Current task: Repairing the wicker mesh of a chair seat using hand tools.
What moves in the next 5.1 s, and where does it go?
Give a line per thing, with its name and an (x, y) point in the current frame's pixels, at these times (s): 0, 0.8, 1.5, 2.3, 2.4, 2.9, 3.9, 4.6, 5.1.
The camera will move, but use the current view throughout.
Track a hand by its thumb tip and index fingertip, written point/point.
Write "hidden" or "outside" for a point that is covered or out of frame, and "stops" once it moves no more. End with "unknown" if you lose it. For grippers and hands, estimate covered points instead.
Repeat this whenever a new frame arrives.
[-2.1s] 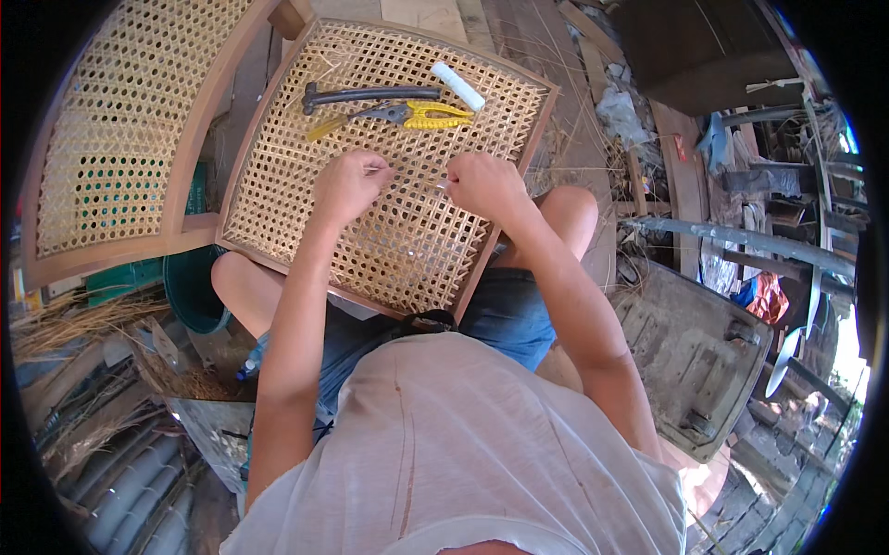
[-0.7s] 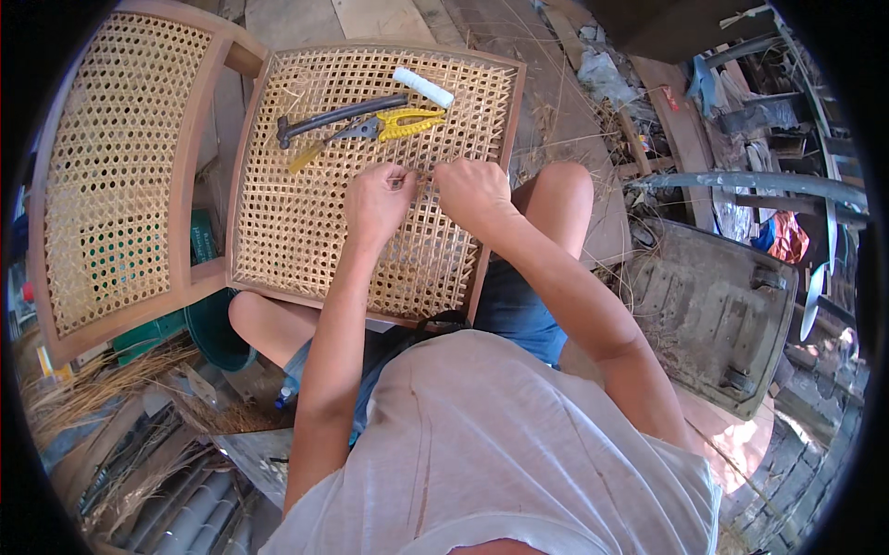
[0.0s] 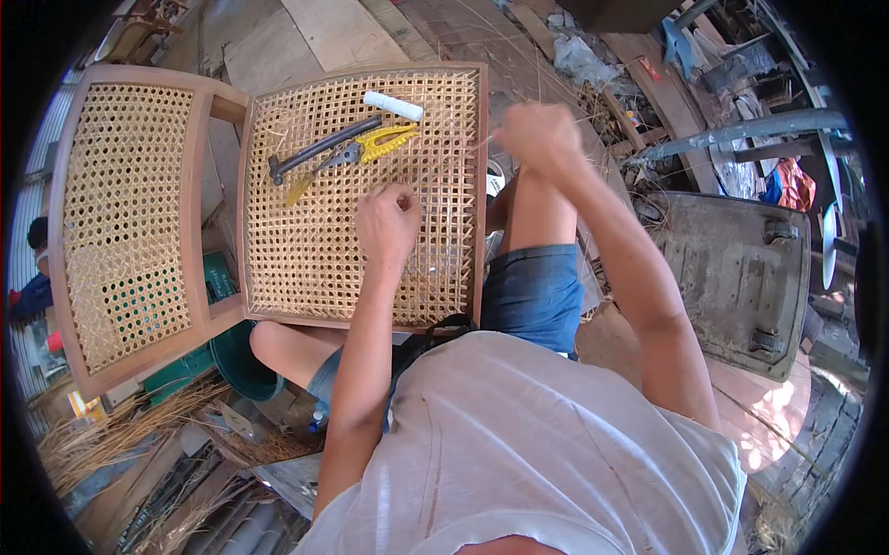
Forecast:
flat metal tweezers: (495, 136) (416, 178) (437, 178) (580, 66) (585, 58) (592, 36) (434, 174) (489, 141) (451, 167)
thin rattan strand: (454, 160) (391, 210) (377, 221) (486, 138) (490, 135) (433, 138) (425, 172) (465, 150) (437, 167)
left hand: (414, 197)/(405, 188) (376, 226)/(350, 200) (401, 213)/(397, 203) (404, 212)/(399, 200) (406, 210)/(396, 194) (327, 110)/(350, 99) (412, 181)/(404, 186) (440, 159)/(434, 157) (423, 168)/(414, 172)
right hand: (493, 147)/(511, 144) (413, 189)/(408, 177) (442, 182)/(450, 173) (562, 69)/(573, 66) (582, 51)/(596, 52) (561, 79)/(548, 69) (455, 180)/(456, 179) (495, 141)/(514, 136) (472, 170)/(473, 169)

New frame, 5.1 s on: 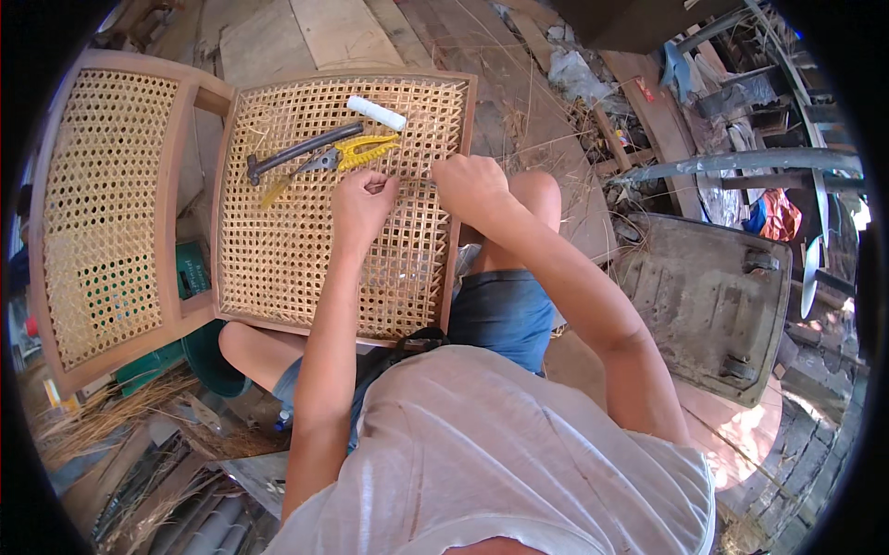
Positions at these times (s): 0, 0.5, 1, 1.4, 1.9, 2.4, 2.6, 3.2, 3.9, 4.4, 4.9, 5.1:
flat metal tweezers: (428, 180) (417, 178) (513, 124) (449, 152) (429, 168) (580, 96) (546, 118) (417, 221) (448, 176) (440, 168) (520, 115) (473, 134)
thin rattan strand: (414, 179) (416, 180) (469, 150) (410, 167) (383, 187) (482, 145) (488, 137) (426, 137) (430, 174) (428, 171) (482, 135) (458, 137)
left hand: (399, 180)/(390, 182) (411, 182)/(401, 181) (407, 187)/(401, 183) (399, 186)/(386, 169) (401, 195)/(382, 181) (402, 203)/(399, 194) (417, 182)/(411, 170) (389, 123)/(394, 120) (412, 179)/(406, 180) (415, 174)/(411, 175) (453, 149)/(452, 146) (441, 146)/(441, 143)
right hand: (449, 186)/(451, 184) (434, 185)/(438, 182) (501, 140)/(525, 139) (438, 175)/(439, 164) (428, 180)/(425, 170) (572, 91)/(574, 87) (592, 64)/(593, 62) (428, 223)/(423, 181) (464, 176)/(466, 177) (447, 172)/(461, 168) (520, 125)/(538, 121) (496, 142)/(509, 138)

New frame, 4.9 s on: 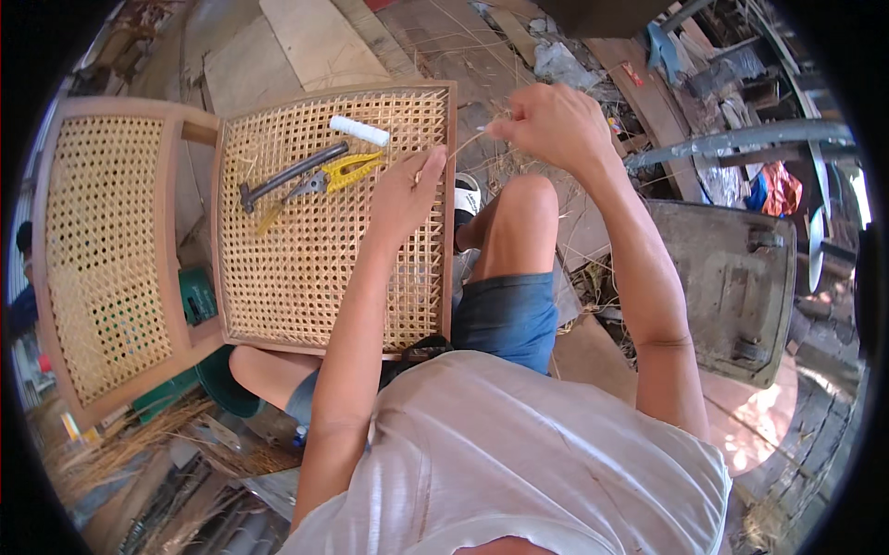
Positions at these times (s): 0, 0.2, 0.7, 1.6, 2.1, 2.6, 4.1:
yellow-handled snips: (335, 175) (335, 175) (335, 175) (335, 175) (335, 175) (335, 175) (349, 206)
flat metal tweezers: (503, 118) (464, 139) (473, 140) (488, 140) (479, 150) (516, 98) (344, 268)
thin rattan strand: (465, 143) (441, 147) (420, 185) (454, 161) (431, 172) (462, 151) (480, 142)
left hand: (438, 160)/(438, 156) (426, 157)/(427, 154) (404, 186)/(402, 184) (398, 190)/(401, 163) (418, 199)/(400, 182) (407, 201)/(405, 194) (325, 276)/(289, 261)
right hand: (502, 129)/(521, 123) (480, 148)/(494, 143) (447, 181)/(446, 182) (497, 145)/(520, 136) (454, 165)/(448, 149) (521, 108)/(517, 96) (367, 214)/(357, 188)

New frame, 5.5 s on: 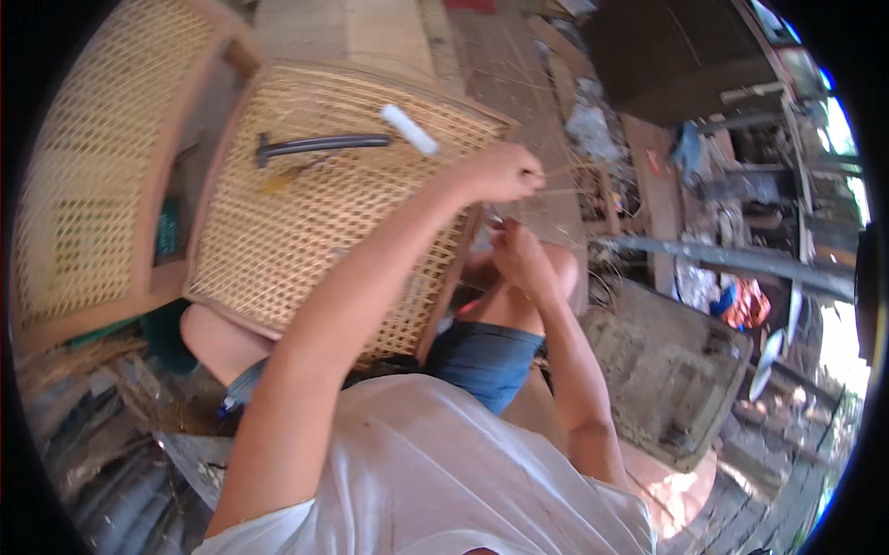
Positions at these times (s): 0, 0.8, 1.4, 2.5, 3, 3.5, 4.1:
small black hammer: (321, 143) (321, 143) (321, 143) (321, 143) (321, 185) (549, 228) (533, 223)
yellow-handled snips: (497, 225) (359, 224) stops
yellow-handled awl: (279, 180) (287, 174) (523, 181) hidden (494, 192) stops
left hand: (536, 181)/(534, 181) (265, 264)/(261, 249) (258, 268)/(257, 252) (262, 270)/(262, 257) (264, 264)/(268, 251) stops
right hand: (493, 238)/(500, 228) (302, 192)/(292, 179) (512, 185)/(528, 163) (400, 190)/(403, 153) (352, 204)/(359, 184) (556, 275)/(575, 232) (537, 263)/(551, 225)

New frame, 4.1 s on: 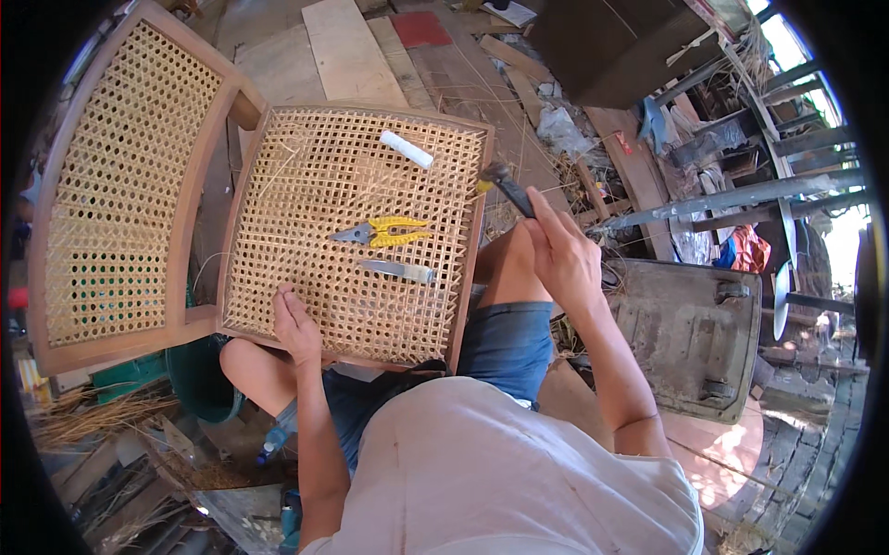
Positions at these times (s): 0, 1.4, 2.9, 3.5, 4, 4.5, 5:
small black hammer: (517, 196) (407, 323) stops
yellow-handled awl: (482, 186) (466, 176) (387, 239) (387, 239) (387, 239) (359, 233) (331, 228)
thin rattan strand: (206, 261) (206, 261) hidden hidden hidden hidden (255, 345)
left hand: (287, 296)/(289, 286) (286, 296)/(289, 290) (458, 204)/(458, 201) (456, 201)/(447, 203) (465, 201)/(450, 203) (426, 203)/(420, 209) (268, 376)/(273, 368)
right hand: (529, 225)/(531, 190) (449, 156)/(461, 186) (474, 216)/(470, 207) (544, 127)/(535, 127) (506, 146)/(494, 148) (459, 143)/(448, 150) (357, 256)/(334, 242)

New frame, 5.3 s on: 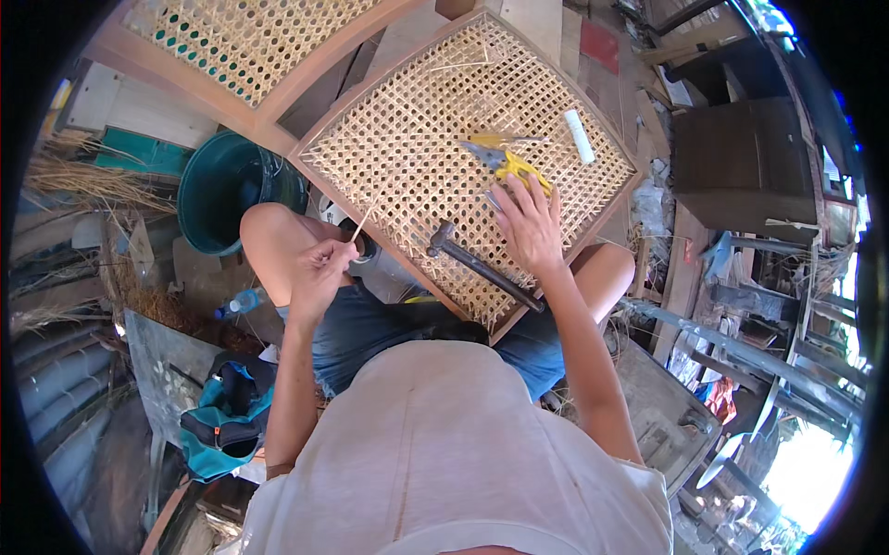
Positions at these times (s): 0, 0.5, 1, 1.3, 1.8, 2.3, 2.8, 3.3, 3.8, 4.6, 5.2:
small black hammer: (482, 266) (482, 266) (478, 190) (495, 164) stops
flat metal tweezers: (495, 201) (532, 174) (551, 203) (551, 203) (551, 203) (551, 203) (551, 203) (548, 206) (473, 288) (450, 279) (452, 280)
thin rattan strand: (364, 221) (373, 220) (401, 227) (415, 257) (491, 278) (485, 268) (441, 265) (322, 257) (414, 247) (327, 244) (331, 233)
left hand: (349, 250)/(354, 254) (353, 248)/(358, 249) (360, 254)/(361, 261) (393, 264)/(388, 269) (420, 267)/(410, 266) (402, 262)/(395, 263) (425, 267)/(429, 251) (321, 267)/(328, 260) (414, 246)/(411, 241) (424, 267)/(418, 261) (426, 268)/(424, 263)
right hand: (500, 216)/(496, 187) (544, 186)/(542, 168) (482, 209)/(470, 186) (471, 247)/(466, 237) (549, 272)/(546, 273) (557, 260)/(552, 266) (443, 252)/(449, 250) (554, 207)/(553, 197) (491, 300)/(484, 283) (465, 294)/(462, 284) (463, 293)/(462, 286)

